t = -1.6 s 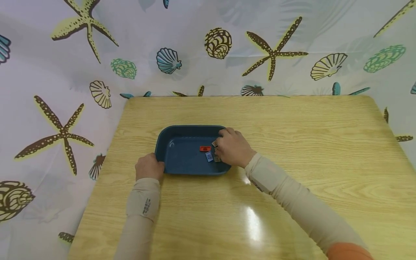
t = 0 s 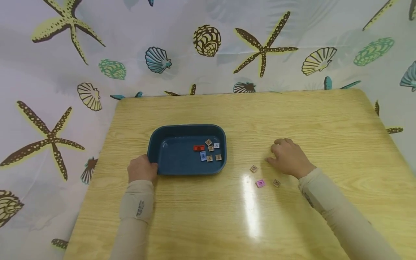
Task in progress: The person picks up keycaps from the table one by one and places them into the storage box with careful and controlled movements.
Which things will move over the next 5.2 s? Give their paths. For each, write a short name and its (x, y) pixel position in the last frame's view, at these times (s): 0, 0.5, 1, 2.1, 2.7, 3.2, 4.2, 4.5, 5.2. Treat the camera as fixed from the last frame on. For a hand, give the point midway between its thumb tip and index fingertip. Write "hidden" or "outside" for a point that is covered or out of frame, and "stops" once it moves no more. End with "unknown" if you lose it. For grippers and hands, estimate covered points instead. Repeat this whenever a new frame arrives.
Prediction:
tan square keycap: (276, 183) (276, 183) (276, 182) (215, 146) (211, 153) (215, 154) stops
right hand: (268, 156) (275, 180) (274, 183) (219, 147) (213, 146) (220, 144) (261, 139) (267, 147) (250, 167)

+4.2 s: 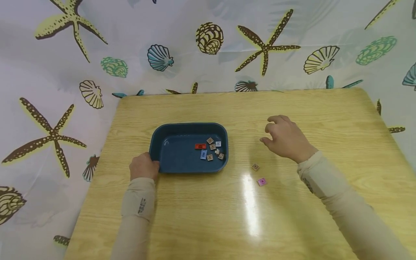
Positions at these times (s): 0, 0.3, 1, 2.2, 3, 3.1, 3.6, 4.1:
tan square keycap: (255, 167) (255, 167) (254, 166) (241, 147) (210, 147) (210, 147) (215, 148) (219, 149)
right hand: (263, 138) (269, 146) (252, 166) (241, 147) (211, 146) (212, 146) (220, 145) (244, 148)

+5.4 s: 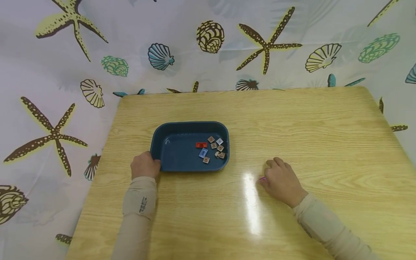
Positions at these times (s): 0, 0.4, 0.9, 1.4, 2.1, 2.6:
pink keycap: (263, 179) (261, 178) (259, 167) (256, 156) (227, 156) (206, 155)
right hand: (264, 179) (263, 176) (263, 176) (261, 158) (218, 146) (217, 145)

